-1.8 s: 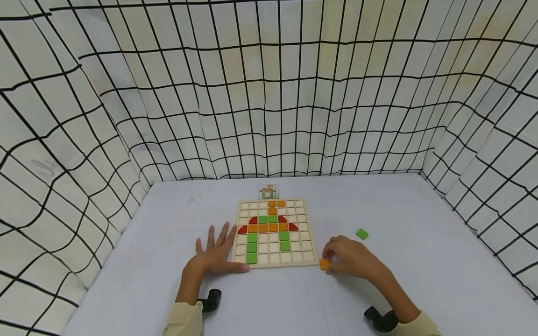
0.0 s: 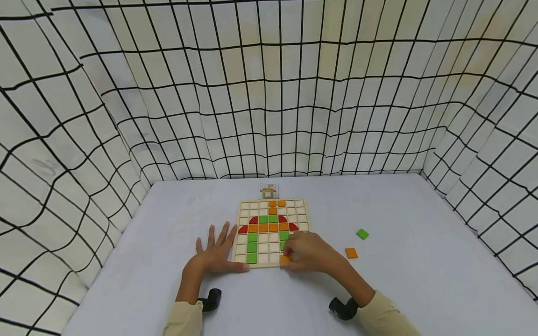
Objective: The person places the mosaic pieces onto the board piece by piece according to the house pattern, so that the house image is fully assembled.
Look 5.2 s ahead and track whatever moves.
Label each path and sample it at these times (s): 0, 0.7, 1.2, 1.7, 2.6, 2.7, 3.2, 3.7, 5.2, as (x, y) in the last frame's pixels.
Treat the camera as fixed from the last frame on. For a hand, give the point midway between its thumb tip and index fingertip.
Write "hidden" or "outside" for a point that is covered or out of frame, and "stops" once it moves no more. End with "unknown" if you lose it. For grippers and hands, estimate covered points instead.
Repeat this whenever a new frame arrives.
orange square tile: (284, 260) (264, 257) stops
right hand: (277, 260) (257, 257) (254, 258) (254, 259) (266, 248) (270, 246) (300, 242) (331, 249) (335, 254)

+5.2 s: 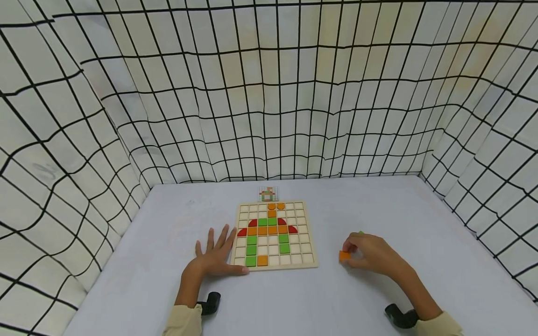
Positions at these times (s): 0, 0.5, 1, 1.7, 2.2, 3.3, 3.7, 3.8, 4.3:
orange square tile: (344, 256) (328, 257) (304, 254) (282, 256) (275, 259) stops
right hand: (334, 256) (317, 258) (293, 255) (271, 256) (265, 260) (263, 260) (267, 258) (269, 255) (295, 241)

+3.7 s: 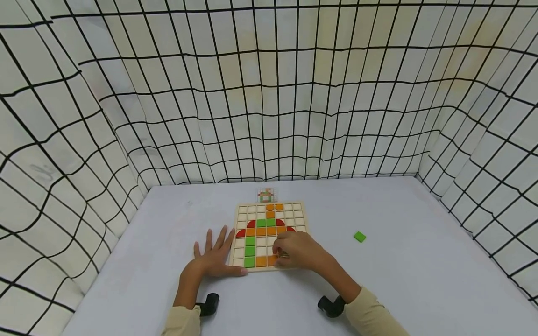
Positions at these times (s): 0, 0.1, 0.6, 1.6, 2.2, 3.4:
right hand: (265, 258) (268, 256) (293, 242) (348, 238) (347, 242) unknown

